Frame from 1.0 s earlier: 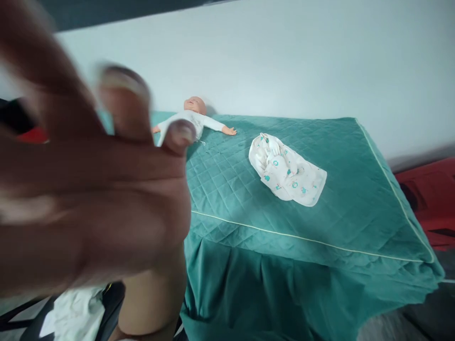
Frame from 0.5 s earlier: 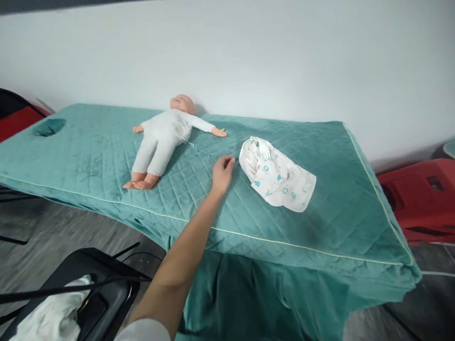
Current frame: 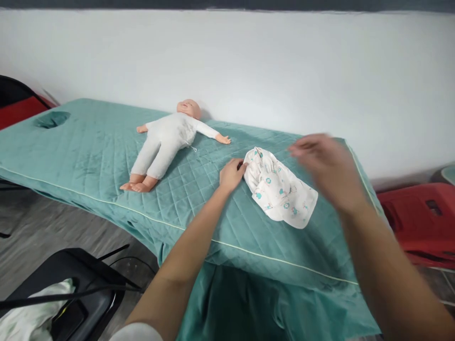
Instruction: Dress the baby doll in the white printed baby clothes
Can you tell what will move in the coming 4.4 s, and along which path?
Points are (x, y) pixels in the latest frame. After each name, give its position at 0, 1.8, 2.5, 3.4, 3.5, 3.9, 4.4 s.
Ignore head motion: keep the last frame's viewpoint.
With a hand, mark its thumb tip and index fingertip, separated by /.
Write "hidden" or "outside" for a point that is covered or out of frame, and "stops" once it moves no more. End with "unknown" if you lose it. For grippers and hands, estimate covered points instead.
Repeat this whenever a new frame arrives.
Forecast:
white printed baby shirt: (253, 166) (264, 182) (265, 181) (265, 182) (265, 181) (265, 176) (295, 176)
white printed baby pants: (284, 191) (382, 210) (384, 221) (383, 228) stops
left hand: (246, 164)/(246, 163) (230, 155)/(231, 158) (234, 156)/(231, 161) (242, 158)/(240, 158) (246, 160)/(243, 159) (258, 154)/(258, 149) (212, 144)/(216, 137)
right hand: (290, 158)/(287, 148) (399, 197)/(399, 189) (371, 219)/(381, 216) (327, 206)/(338, 190) (305, 197)/(313, 181) (295, 147)/(289, 144) (411, 162)/(383, 149)

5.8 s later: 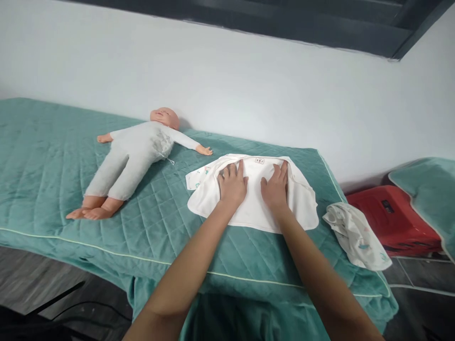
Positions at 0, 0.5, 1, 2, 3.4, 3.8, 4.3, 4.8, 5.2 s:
white printed baby shirt: (254, 192) (254, 180) (253, 183) (255, 180) (257, 183) (257, 182) (258, 182) (254, 184) (252, 183)
left hand: (245, 177)/(240, 161) (248, 165)/(242, 154) (247, 164)/(237, 156) (249, 188)/(240, 176) (196, 164)/(196, 167) (191, 158)/(189, 157) (191, 166)/(192, 162) (267, 181)/(269, 175) (278, 177)/(278, 171)
right hand: (265, 179)/(274, 165) (261, 167)/(272, 156) (259, 168)/(271, 162) (253, 197)/(258, 184) (230, 173)/(236, 162) (226, 174)/(231, 162) (233, 191)/(233, 178) (299, 184)/(303, 188) (317, 169)/(320, 170)

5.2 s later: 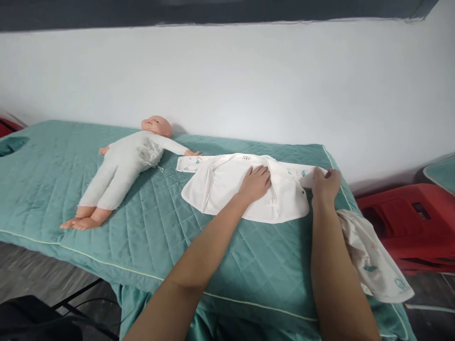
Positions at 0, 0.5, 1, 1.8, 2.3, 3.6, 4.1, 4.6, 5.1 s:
left hand: (270, 180)/(272, 174) (271, 179)/(275, 169) (269, 179)/(270, 170) (259, 171)/(259, 163) (233, 175)/(231, 162) (231, 167)/(227, 155) (240, 171)/(240, 163) (239, 173)/(238, 163) (238, 182)/(233, 171)
right hand: (316, 170)/(321, 171) (326, 170)/(329, 169) (270, 179)/(268, 170) (269, 181)/(278, 170) (251, 183)/(256, 169) (260, 169)/(265, 159) (245, 175)/(247, 166) (244, 174)/(254, 165) (245, 180)/(255, 169)

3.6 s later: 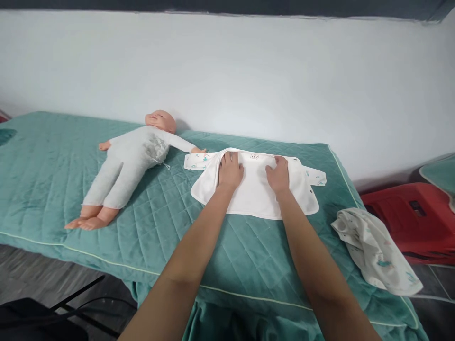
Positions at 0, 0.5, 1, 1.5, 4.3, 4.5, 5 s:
baby doll with white cloth body: (139, 149) (139, 149) (139, 149) (139, 149) (105, 130) (140, 134) (263, 163)
left hand: (241, 165)/(236, 152) (250, 169)/(249, 161) (249, 171)/(246, 161) (249, 180)/(243, 168) (56, 141)/(84, 143) (93, 152)/(120, 149) (251, 178)/(251, 166)
right hand: (269, 167)/(274, 157) (255, 173)/(256, 164) (253, 172)/(263, 163) (255, 178)/(264, 167) (120, 96)/(147, 102) (157, 96)/(181, 101) (275, 130)/(284, 127)

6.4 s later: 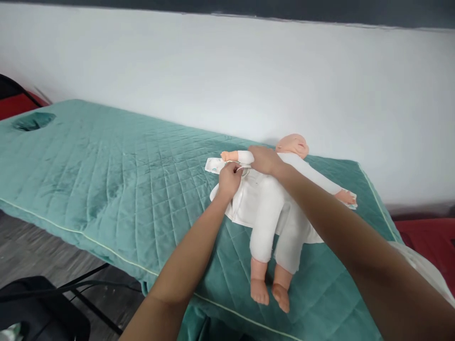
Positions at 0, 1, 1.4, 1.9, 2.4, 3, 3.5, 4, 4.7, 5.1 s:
baby doll with white cloth body: (283, 188) (298, 187) (297, 185) (296, 185) (294, 183) (290, 181) (273, 182) stops
white printed baby shirt: (243, 199) (247, 197) (247, 198) (247, 197) (246, 194) (249, 192) (246, 172) (257, 176) (262, 184) (266, 177)
left hand: (242, 169)/(243, 171) (235, 167)/(234, 168) (244, 174)/(246, 177) (240, 167)/(242, 169) (238, 171)/(234, 170) (259, 158)/(260, 164) (276, 156)/(277, 155) (293, 184)/(291, 184) (257, 219)/(258, 220) (279, 196)/(278, 178)
right hand: (253, 162)/(250, 156) (253, 172)/(259, 168) (252, 172)/(258, 167) (253, 166)/(256, 160) (326, 183)/(327, 182) (321, 175)/(320, 167) (295, 177)/(297, 165) (294, 178)/(297, 166) unknown

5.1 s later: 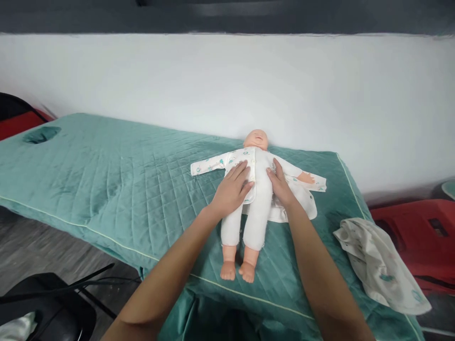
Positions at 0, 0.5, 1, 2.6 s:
white printed baby shirt: (243, 169) (241, 165) hidden (285, 189)
left hand: (252, 183)/(252, 169) (287, 168)/(289, 159) (293, 169)/(301, 169) (290, 170)/(291, 169)

